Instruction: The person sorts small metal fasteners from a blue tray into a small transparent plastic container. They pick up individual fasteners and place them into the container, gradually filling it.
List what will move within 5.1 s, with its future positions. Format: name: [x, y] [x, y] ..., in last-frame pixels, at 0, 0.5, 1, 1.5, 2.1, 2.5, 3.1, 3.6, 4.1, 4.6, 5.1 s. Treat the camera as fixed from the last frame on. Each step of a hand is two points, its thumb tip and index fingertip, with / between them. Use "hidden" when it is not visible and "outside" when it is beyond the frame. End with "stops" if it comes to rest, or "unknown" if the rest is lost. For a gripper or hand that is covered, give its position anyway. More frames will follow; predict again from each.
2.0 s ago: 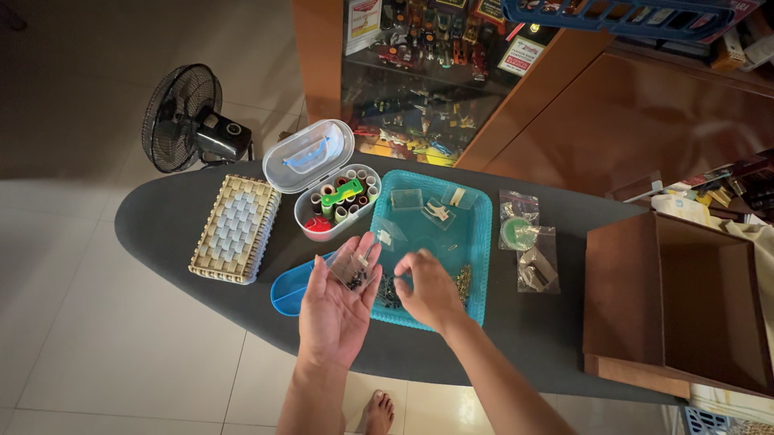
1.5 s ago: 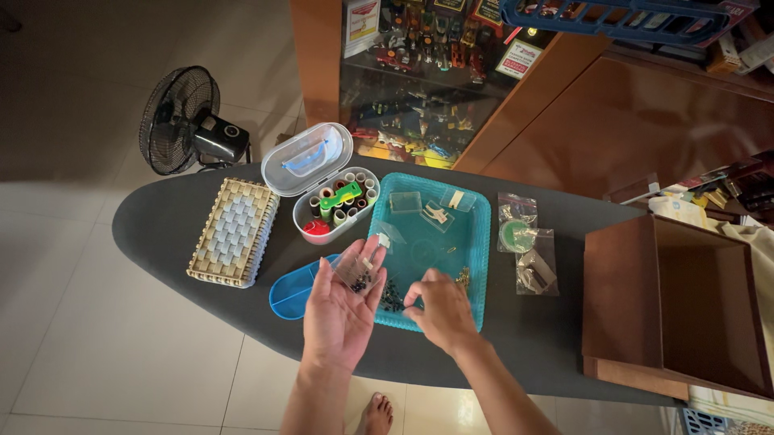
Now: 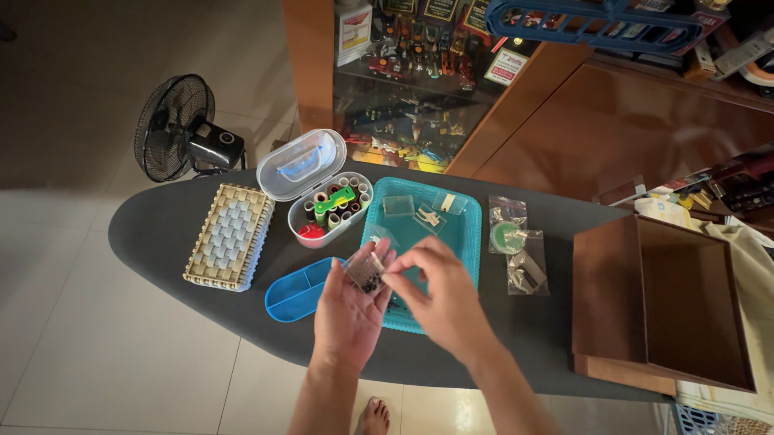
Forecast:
small transparent plastic container: [365, 274] [359, 280] [352, 282] [354, 284] [362, 278] [362, 277] [363, 273] [357, 275] [361, 279] [357, 281] [350, 281]
left hand: [334, 261]/[373, 245] [327, 266]/[367, 249] [321, 268]/[360, 249] [322, 270]/[363, 251] [332, 266]/[371, 248] [330, 263]/[371, 246] [330, 259]/[369, 242] [325, 262]/[362, 245] [330, 266]/[369, 248] [322, 269]/[362, 250] [318, 269]/[357, 250]
right hand: [389, 278]/[398, 272] [389, 279]/[396, 272] [406, 313]/[410, 307] [409, 313]/[416, 310] [377, 286]/[387, 279] [384, 281]/[394, 271] [397, 304]/[400, 288] [403, 303]/[409, 297] [382, 293]/[388, 284] [396, 281]/[402, 273] [395, 313]/[401, 309]

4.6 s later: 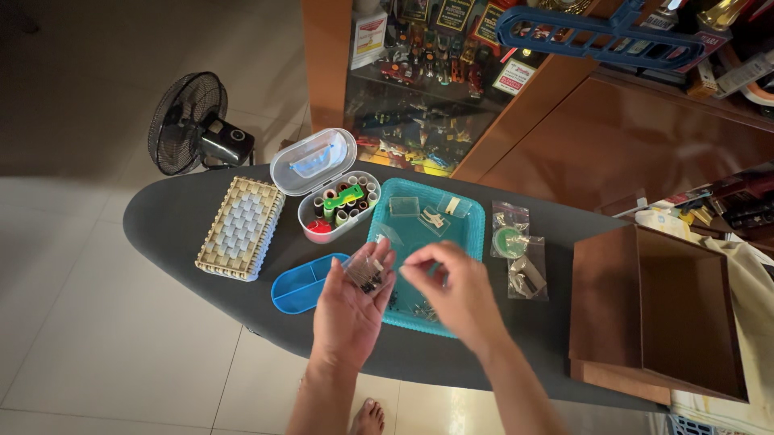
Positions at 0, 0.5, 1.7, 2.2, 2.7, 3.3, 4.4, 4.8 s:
left hand: [333, 261]/[373, 244] [329, 261]/[367, 244] [331, 265]/[371, 249] [353, 265]/[392, 257] [342, 264]/[385, 255] [325, 267]/[364, 253] [339, 269]/[378, 254] [337, 267]/[376, 251]
right hand: [406, 275]/[412, 267] [402, 309]/[407, 305] [438, 270]/[430, 277] [384, 289]/[388, 290] [409, 272]/[406, 264] [406, 293]/[408, 288] [392, 289]/[398, 281] [385, 289]/[391, 280]

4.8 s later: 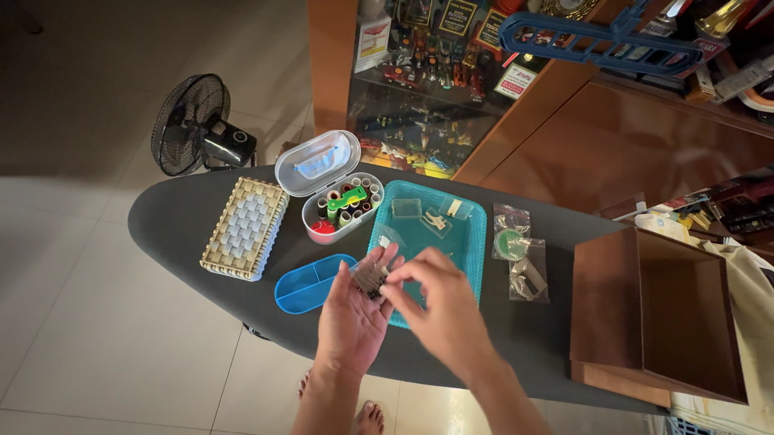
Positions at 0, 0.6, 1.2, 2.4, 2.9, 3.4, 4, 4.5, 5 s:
left hand: [341, 264]/[380, 249] [325, 270]/[364, 252] [326, 269]/[366, 251] [335, 267]/[374, 251] [323, 268]/[362, 250] [325, 268]/[364, 250] [325, 265]/[364, 248] [327, 267]/[363, 248] [335, 266]/[375, 249]
right hand: [390, 285]/[396, 276] [397, 310]/[404, 299] [404, 310]/[411, 304] [393, 283]/[402, 272] [398, 306]/[406, 295] [395, 304]/[402, 300] [396, 303]/[401, 295] [406, 289]/[413, 282] [381, 291]/[388, 281]

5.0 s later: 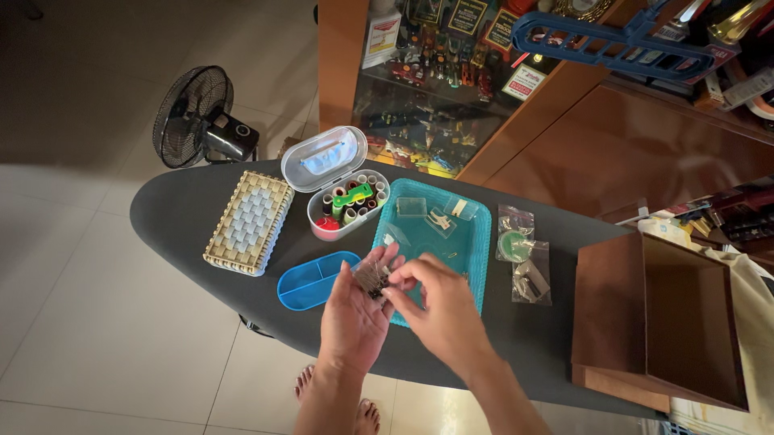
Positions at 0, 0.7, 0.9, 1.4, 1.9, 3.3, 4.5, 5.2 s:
small transparent plastic container: [373, 280] [365, 281] [364, 281] [363, 279] [371, 273] [389, 274] [379, 268] [380, 268]
left hand: [343, 264]/[382, 249] [335, 265]/[373, 249] [335, 265]/[372, 249] [333, 263]/[370, 248] [340, 258]/[375, 241] [362, 258]/[399, 244] [348, 253]/[385, 239] [349, 251]/[387, 236]
right hand: [390, 291]/[396, 281] [399, 307]/[407, 302] [399, 308]/[406, 304] [404, 300]/[411, 295] [415, 280]/[426, 277] [407, 277]/[417, 267] [435, 271]/[438, 268] [413, 280]/[418, 284]

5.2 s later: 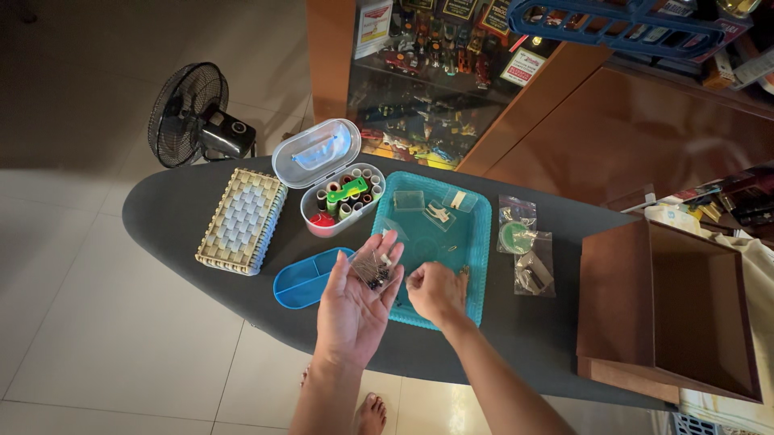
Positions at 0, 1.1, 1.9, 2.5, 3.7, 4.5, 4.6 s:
small transparent plastic container: [373, 269] [394, 269] [363, 264] [368, 269] [380, 267] [369, 265] [368, 265]
left hand: [340, 253]/[379, 236] [366, 256]/[406, 240] [331, 248]/[369, 232] [335, 252]/[373, 235] [350, 254]/[388, 237] [335, 250]/[373, 231] [337, 251]/[374, 233]
right hand: [411, 278]/[416, 282] [402, 271]/[410, 259] [403, 300]/[408, 292] [402, 304]/[407, 305] [398, 279]/[407, 272] [409, 284]/[418, 290] [407, 280]/[416, 290]

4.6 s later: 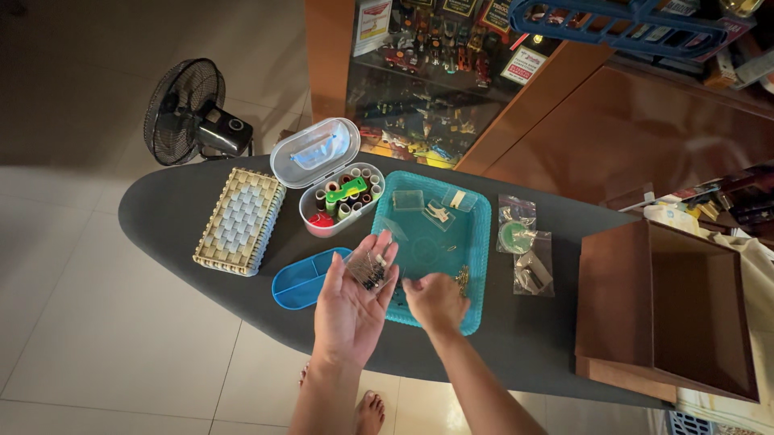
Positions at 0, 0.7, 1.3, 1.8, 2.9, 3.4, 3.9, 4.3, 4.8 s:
left hand: [336, 256]/[373, 237] [336, 257]/[372, 238] [352, 258]/[390, 242] [340, 253]/[379, 237] [334, 258]/[372, 241] [337, 261]/[375, 243] [341, 259]/[380, 244] [333, 257]/[369, 240] [330, 260]/[367, 242]
right hand: [406, 283]/[415, 293] [410, 284]/[414, 294] [394, 279]/[405, 278] [418, 268]/[422, 262] [405, 307]/[414, 304] [401, 282]/[413, 279] [382, 279]/[391, 278] [400, 293]/[406, 292] [400, 305]/[407, 303]

